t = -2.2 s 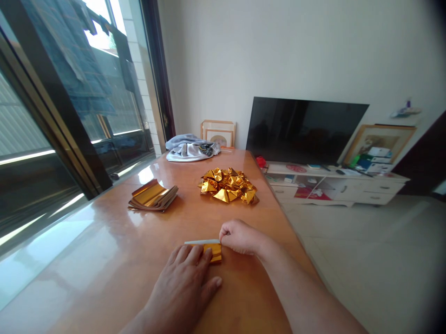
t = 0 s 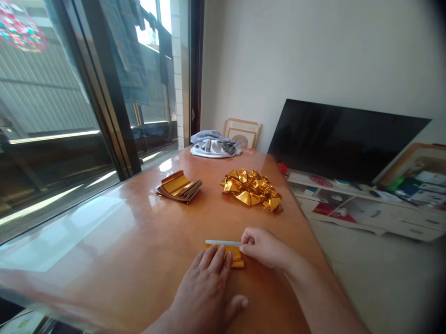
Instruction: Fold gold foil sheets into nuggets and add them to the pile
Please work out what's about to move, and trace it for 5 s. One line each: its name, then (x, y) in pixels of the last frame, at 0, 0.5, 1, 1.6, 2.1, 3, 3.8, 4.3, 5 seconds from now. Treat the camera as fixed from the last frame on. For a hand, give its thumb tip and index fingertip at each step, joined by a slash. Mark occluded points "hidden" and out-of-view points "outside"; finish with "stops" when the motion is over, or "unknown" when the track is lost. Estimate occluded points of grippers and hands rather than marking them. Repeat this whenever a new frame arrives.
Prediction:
left hand: (247, 300)/(236, 259) (246, 299)/(237, 258) (246, 299)/(236, 258) (252, 315)/(234, 258) (252, 316)/(235, 259) outside/(246, 265) (252, 330)/(247, 263) (247, 329)/(242, 265) (235, 328)/(240, 265)
right hand: (245, 251)/(244, 249) (245, 248)/(243, 248) (245, 246)/(244, 248) (241, 248)/(244, 248) (241, 248)/(244, 248) (242, 249)/(243, 247) (238, 253)/(233, 246) (241, 260)/(233, 249) (244, 271)/(230, 253)

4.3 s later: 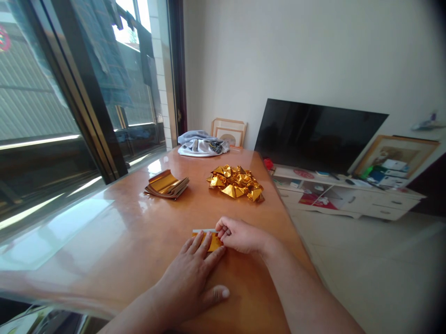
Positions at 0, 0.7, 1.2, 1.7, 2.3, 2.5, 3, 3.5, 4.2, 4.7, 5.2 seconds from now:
gold foil sheet with white edge: (210, 240) (209, 241) (205, 241) (204, 241) (214, 241) (215, 241) (216, 240) (215, 239) (215, 240) (203, 242) (198, 243)
left hand: (227, 295)/(225, 247) (216, 295)/(222, 247) (192, 284)/(203, 253) (190, 250)/(195, 250) (204, 248)/(206, 247) (208, 248)/(207, 245) (217, 246)/(208, 239) (224, 247)/(210, 239) (206, 241)/(210, 238) (202, 240)/(200, 230) (191, 236)/(195, 234)
right hand: (224, 244)/(217, 235) (226, 252)/(214, 239) (226, 252)/(216, 241) (227, 252)/(215, 240) (225, 244)/(215, 236) (224, 242)/(216, 234) (225, 241)/(216, 235) (224, 239)/(216, 234) (227, 222)/(226, 221) (212, 243)/(210, 241) (211, 245)/(208, 246)

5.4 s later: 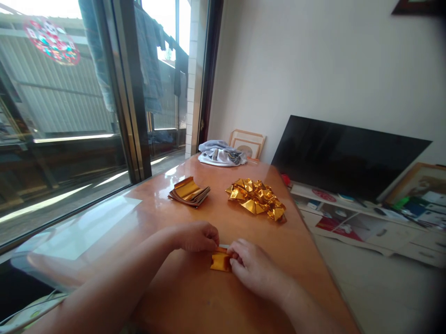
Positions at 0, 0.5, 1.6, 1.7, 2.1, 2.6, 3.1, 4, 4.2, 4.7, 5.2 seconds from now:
gold foil sheet with white edge: (221, 258) (226, 257) (222, 250) (223, 250) (223, 251) (225, 252) (225, 253) (234, 256) stops
left hand: (213, 249)/(216, 252) (216, 251)/(214, 252) (209, 257)/(217, 253) (212, 255)/(217, 253) (213, 250)/(217, 252) (216, 246)/(216, 248) (217, 248)/(216, 248) (215, 244)/(215, 248) (212, 241)/(216, 248) (216, 245)/(215, 247) (223, 255)/(227, 261)
right hand: (237, 261)/(232, 263) (243, 259)/(240, 258) (230, 259)/(229, 266) (232, 257)/(231, 265) (234, 257)/(226, 256) (235, 259)/(229, 258) (234, 257)/(229, 260) (236, 286)/(235, 274) (234, 283)/(233, 277) (235, 281)/(236, 282) (236, 281)/(231, 267)

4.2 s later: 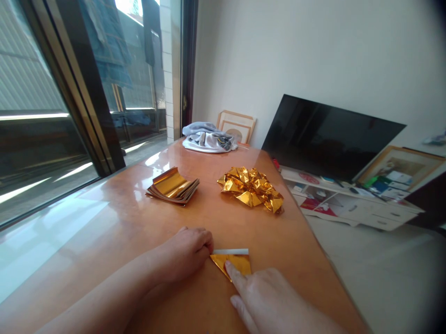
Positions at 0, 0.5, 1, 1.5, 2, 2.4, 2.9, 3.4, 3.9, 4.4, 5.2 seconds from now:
left hand: (205, 250)/(211, 257) (211, 254)/(210, 256) (221, 266)/(226, 272) (218, 266)/(224, 273) (222, 268)/(224, 272) (223, 270)/(224, 266) (212, 257)/(221, 246) (202, 248)/(214, 246) (230, 268)/(230, 273) (230, 272)/(228, 269) (231, 271)/(229, 270)
right hand: (236, 299)/(233, 288) (237, 298)/(237, 296) (238, 299)/(230, 278) (240, 306)/(230, 275) (244, 309)/(233, 283) (247, 311)/(232, 285) (249, 320)/(231, 293) (247, 321)/(232, 299) (250, 322)/(238, 300) (268, 286)/(263, 275) (256, 275)/(242, 276)

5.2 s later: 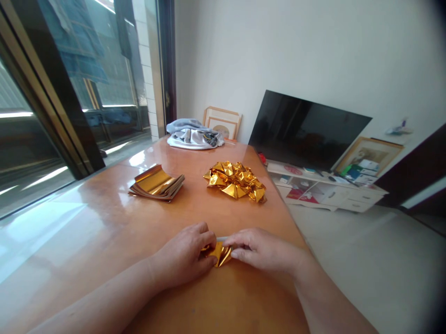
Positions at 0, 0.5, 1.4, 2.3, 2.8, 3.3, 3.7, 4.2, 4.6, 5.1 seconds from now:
left hand: (215, 257)/(213, 256) (213, 257)/(214, 254) (213, 262)/(211, 256) (213, 259)/(211, 255) (215, 261)/(211, 255) (212, 258)/(214, 253) (212, 259)/(214, 258) (205, 257)/(209, 256) (208, 259)/(211, 267) (207, 261)/(207, 264)
right hand: (237, 257)/(225, 260) (242, 268)/(231, 257) (238, 252)/(233, 240) (233, 261)/(226, 256) (232, 258)/(225, 259) (222, 250)/(227, 249) (221, 249)/(227, 248) (221, 250)/(227, 248) (221, 249)/(227, 249) (218, 244)/(225, 246)

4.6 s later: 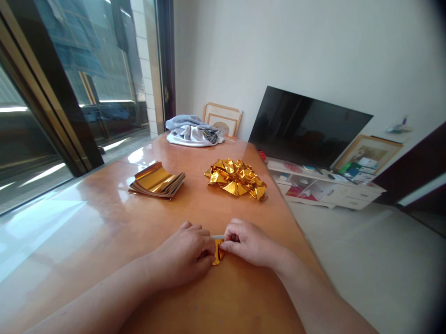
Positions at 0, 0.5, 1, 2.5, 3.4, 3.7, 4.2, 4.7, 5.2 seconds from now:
gold foil sheet with white edge: (217, 249) (218, 248) (216, 249) (222, 243) (220, 245) (219, 246) (219, 249) (207, 252) (208, 251)
left hand: (210, 257)/(213, 265) (208, 259)/(209, 262) (210, 258)/(216, 257) (218, 258)/(217, 265) (215, 260)/(213, 268) (211, 262)/(213, 268) (209, 262)/(214, 268) (189, 262)/(205, 252) (193, 256)/(199, 260)
right hand: (223, 246)/(229, 246) (220, 242)/(227, 244) (219, 242)/(226, 241) (230, 240)/(235, 234) (225, 249)/(227, 246) (223, 255)/(226, 246) (221, 259)/(229, 247) (225, 256)/(222, 255) (227, 260)/(221, 265)

